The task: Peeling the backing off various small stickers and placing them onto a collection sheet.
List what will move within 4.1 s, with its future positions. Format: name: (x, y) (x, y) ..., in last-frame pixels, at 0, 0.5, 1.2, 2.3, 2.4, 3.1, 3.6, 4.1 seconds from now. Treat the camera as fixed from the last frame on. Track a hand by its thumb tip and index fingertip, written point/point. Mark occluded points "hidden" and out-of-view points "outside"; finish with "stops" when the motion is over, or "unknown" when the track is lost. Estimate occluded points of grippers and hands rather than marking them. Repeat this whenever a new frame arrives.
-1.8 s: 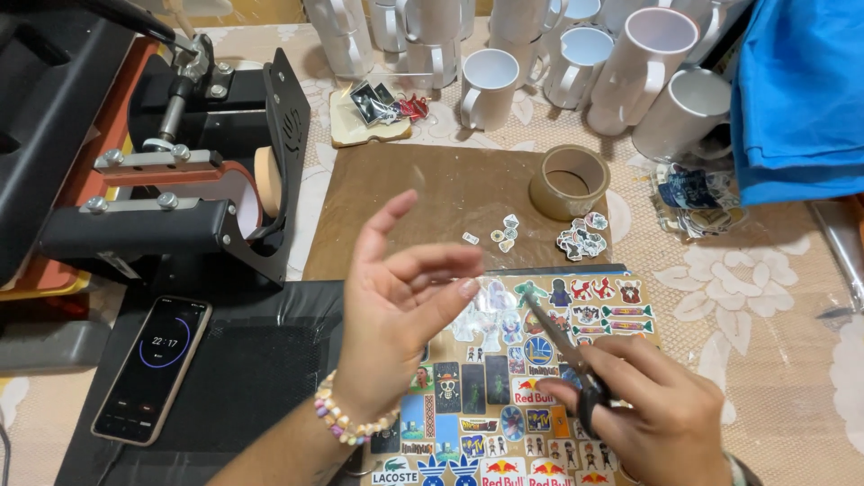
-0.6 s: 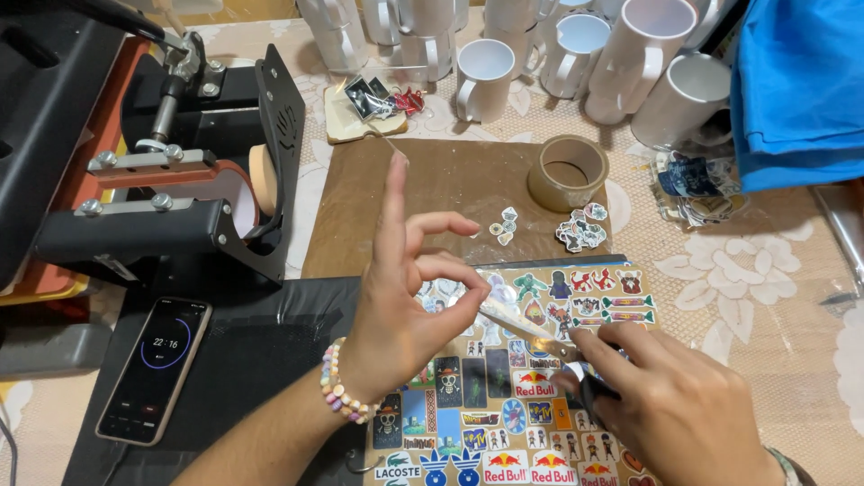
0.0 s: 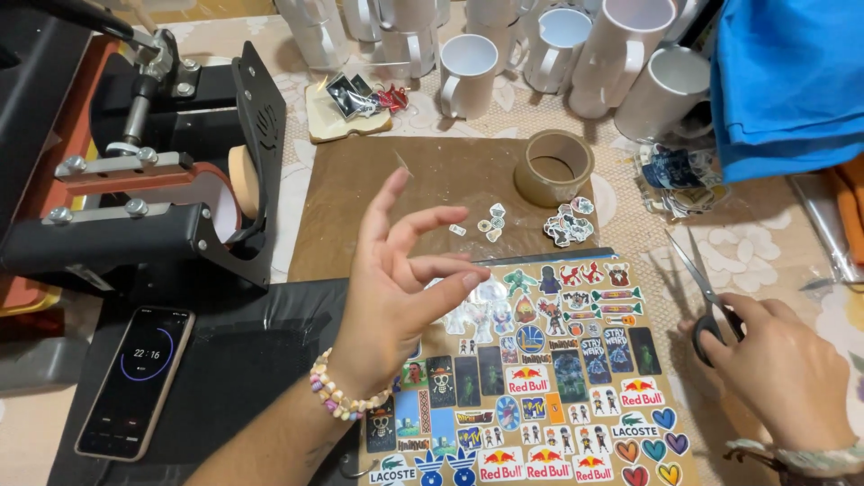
black-handled scissors: (710, 297) (689, 292) stops
small rounded white-backed sticker: (497, 211) (497, 211) (497, 211) (487, 201) (486, 201) (496, 271) (501, 282) (506, 286)
strip of clear tape: (401, 159) (390, 171) (402, 168) (339, 169) (356, 179) (387, 182) (370, 182) (355, 187)
left hand: (476, 281)/(406, 174) (469, 300)/(389, 189) (489, 305)/(402, 190) (416, 249)/(348, 181) (423, 250)/(361, 189) (482, 274)/(401, 197) (482, 284)/(388, 202) (493, 302)/(370, 210)
right hand: (701, 332)/(720, 304) (547, 317)/(550, 309) (498, 311)/(505, 318) (487, 201)/(480, 170) (494, 208)/(488, 185) (519, 297)/(528, 296) (516, 300)/(511, 300) (515, 298)/(516, 302)

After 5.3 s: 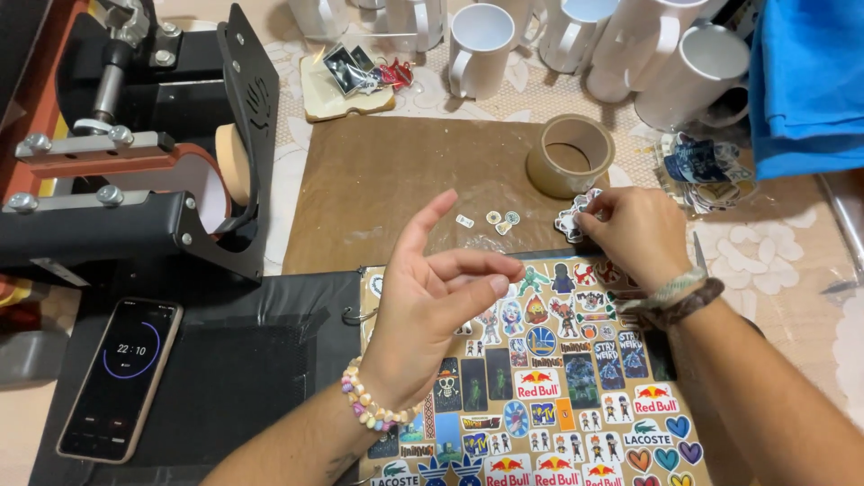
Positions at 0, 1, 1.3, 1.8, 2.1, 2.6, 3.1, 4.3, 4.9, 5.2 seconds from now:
small rectangular white sticker: (464, 221) (464, 221) (464, 221) (487, 243) (503, 258) (535, 288) (548, 271) (546, 306) stops
strip of clear tape: (450, 177) (431, 156) hidden hidden hidden hidden hidden (462, 170) stops
left hand: (506, 285)/(456, 198) (509, 277)/(434, 181) (461, 238)/(449, 165) (461, 230)/(517, 194) (491, 235)/(445, 145) (535, 298)/(474, 176) (540, 286)/(486, 190) (537, 299)/(462, 188) (538, 307)/(471, 189) (540, 307)/(471, 190)
right hand: (578, 216)/(592, 221) (522, 271)/(529, 280) (574, 259)/(570, 254) (587, 243)/(585, 245) (557, 258)/(553, 264) (547, 293)/(569, 249) (572, 274)/(612, 227) (557, 322)/(562, 328) stops

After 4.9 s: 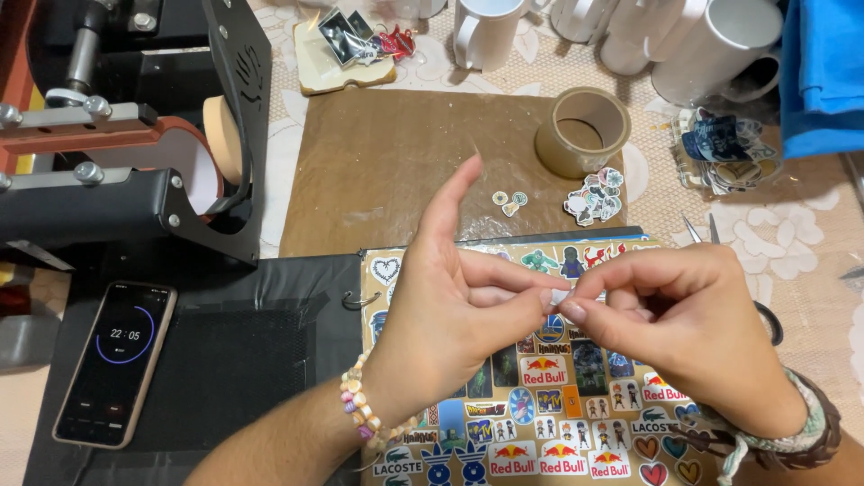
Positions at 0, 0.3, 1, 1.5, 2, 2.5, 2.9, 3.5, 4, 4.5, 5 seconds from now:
black-handled scissors: (722, 263) (722, 263) (722, 263) (722, 263) (720, 277) (718, 286) (740, 289) (587, 360) (582, 353) (584, 352) (592, 332)
small rectangular white sticker: (559, 297) (560, 297) (558, 282) (599, 257) (597, 203) hidden hidden hidden hidden hidden hidden
strip of clear tape: (475, 146) (476, 146) (479, 146) hidden hidden hidden hidden hidden hidden hidden (476, 101)
left hand: (552, 296)/(478, 167) (554, 296)/(478, 168) (550, 282)/(484, 173) (547, 272)/(512, 180) (525, 250)/(522, 244) (526, 253)/(522, 242) (517, 251)/(514, 241) (536, 282)/(545, 273) (528, 275)/(535, 271) (531, 277)/(543, 268) (507, 266)/(472, 120)
right hand: (567, 309)/(576, 317) (567, 306)/(580, 316) (572, 294)/(573, 309) (615, 253)/(600, 258) (603, 199)/(622, 222) (733, 335)/(730, 288) (731, 328)/(748, 289) (533, 439)/(561, 387) (527, 429)/(560, 383) (525, 414)/(564, 379) (584, 349)/(606, 321)

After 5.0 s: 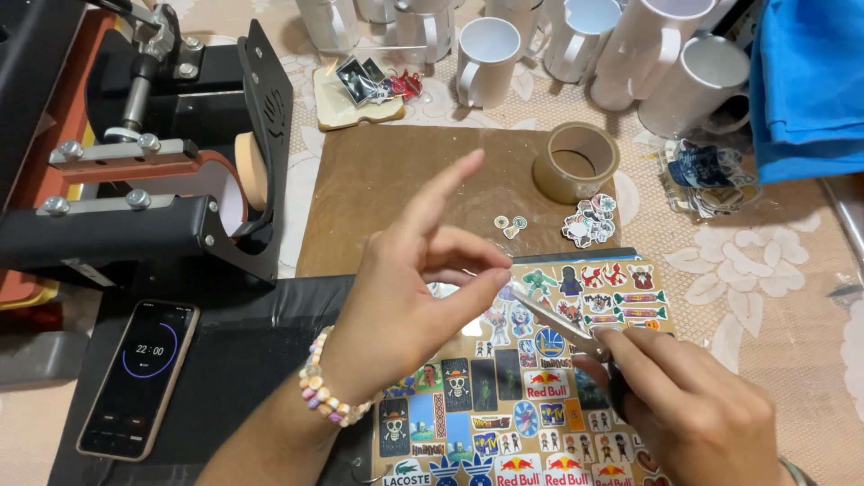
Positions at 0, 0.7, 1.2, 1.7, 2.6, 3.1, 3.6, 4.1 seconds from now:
black-handled scissors: (591, 346) (580, 342) (553, 365) (546, 352) (560, 358) (599, 343) (625, 317) (706, 291)
strip of clear tape: (481, 139) (486, 146) (455, 146) (453, 155) (453, 148) (440, 122) (424, 107) (439, 110)
left hand: (510, 280)/(477, 155) (507, 288)/(484, 161) (511, 267)/(454, 166) (517, 275)/(459, 176) (518, 276)/(460, 171) (508, 281)/(441, 140) (511, 274)/(423, 128) (525, 286)/(439, 133)
right hand: (584, 361)/(603, 333) (590, 356)/(597, 320) (509, 424)/(534, 397) (503, 425)/(526, 387) (508, 404)/(542, 377) (624, 344)/(619, 320) (626, 368)/(636, 312) (680, 290)/(687, 283)

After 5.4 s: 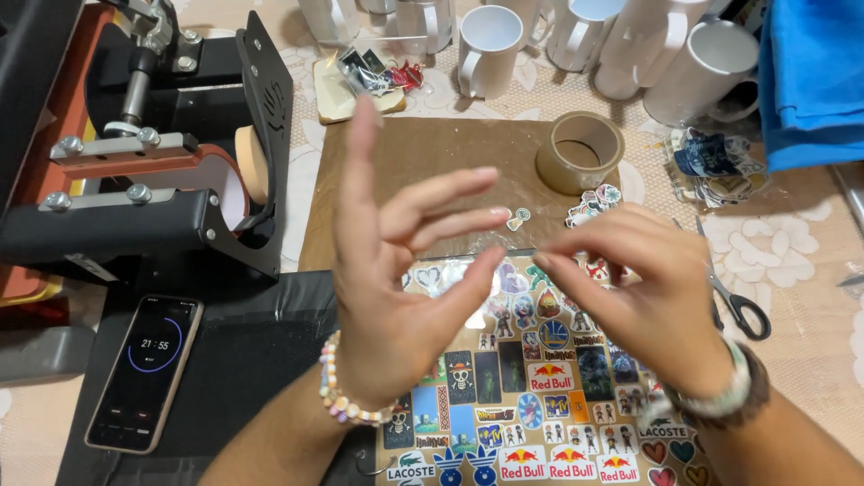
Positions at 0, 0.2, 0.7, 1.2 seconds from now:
left hand: (506, 249)/(357, 116) (480, 244)/(324, 106) (441, 211)/(303, 93) (519, 257)/(446, 153)
right hand: (535, 256)/(547, 260) (500, 226)/(495, 192) (502, 205)/(491, 165) (554, 316)/(561, 315)

